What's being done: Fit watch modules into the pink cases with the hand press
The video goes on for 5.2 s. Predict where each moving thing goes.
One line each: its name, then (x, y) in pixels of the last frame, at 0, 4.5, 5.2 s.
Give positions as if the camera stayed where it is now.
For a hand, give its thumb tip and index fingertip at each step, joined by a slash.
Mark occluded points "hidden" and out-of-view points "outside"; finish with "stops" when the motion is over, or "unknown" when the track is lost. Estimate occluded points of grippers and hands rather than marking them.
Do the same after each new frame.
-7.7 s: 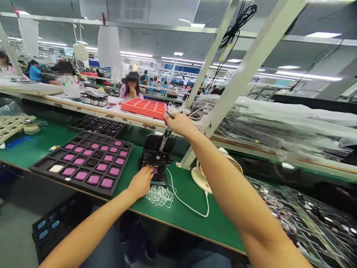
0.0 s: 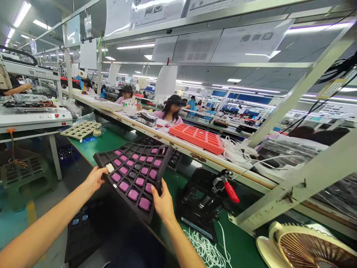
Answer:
black foam compartment tray: (136, 173) (124, 166) (135, 168)
left hand: (107, 164)/(107, 165) (117, 177)/(111, 177) (121, 141)/(117, 139)
right hand: (152, 186)/(157, 177) (136, 200)/(140, 200) unknown

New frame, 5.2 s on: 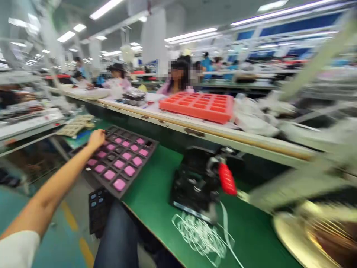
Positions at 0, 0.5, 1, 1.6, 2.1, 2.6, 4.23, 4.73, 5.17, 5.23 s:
watch module with yellow-taped battery: hidden hidden (147, 202) (177, 256) (174, 251) (179, 245) hidden hidden (191, 252) (188, 251)

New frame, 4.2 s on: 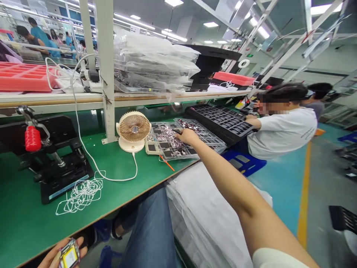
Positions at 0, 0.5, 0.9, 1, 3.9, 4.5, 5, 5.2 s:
watch module with yellow-taped battery: hidden hidden (62, 215) (58, 218) (123, 233) (83, 251) (79, 245) (74, 250)
pink watch case cover: hidden hidden hidden hidden hidden (92, 243) (90, 237) (84, 244)
black tweezers: hidden (182, 131) (88, 211) (86, 212) (168, 219) (112, 222) (115, 234) (110, 247)
right hand: (176, 134)/(180, 134) (171, 131)/(174, 140) (68, 223)/(74, 239) (64, 223)/(69, 240) (143, 219)/(142, 213) (90, 242)/(94, 237) (93, 247)/(90, 240) (90, 253)/(84, 248)

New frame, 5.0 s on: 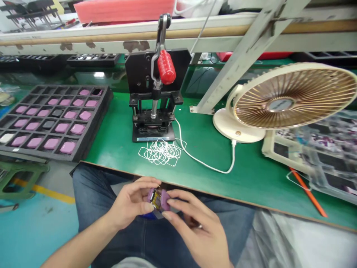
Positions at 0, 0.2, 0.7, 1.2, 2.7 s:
watch module with yellow-taped battery: (155, 198) (151, 198) (151, 199) (153, 197) (149, 145)
pink watch case cover: (165, 199) (158, 200) (156, 199) (155, 197) (149, 144)
black tweezers: (194, 223) (186, 230) (177, 231) (168, 233) (194, 105)
left hand: (152, 210)/(155, 187) (152, 212)/(153, 186) (152, 213)/(153, 187) (154, 210)/(154, 185) (148, 146)/(151, 143)
right hand: (165, 210)/(165, 203) (162, 211)/(160, 205) (160, 210)/(155, 202) (163, 209)/(153, 200) (168, 102)/(167, 65)

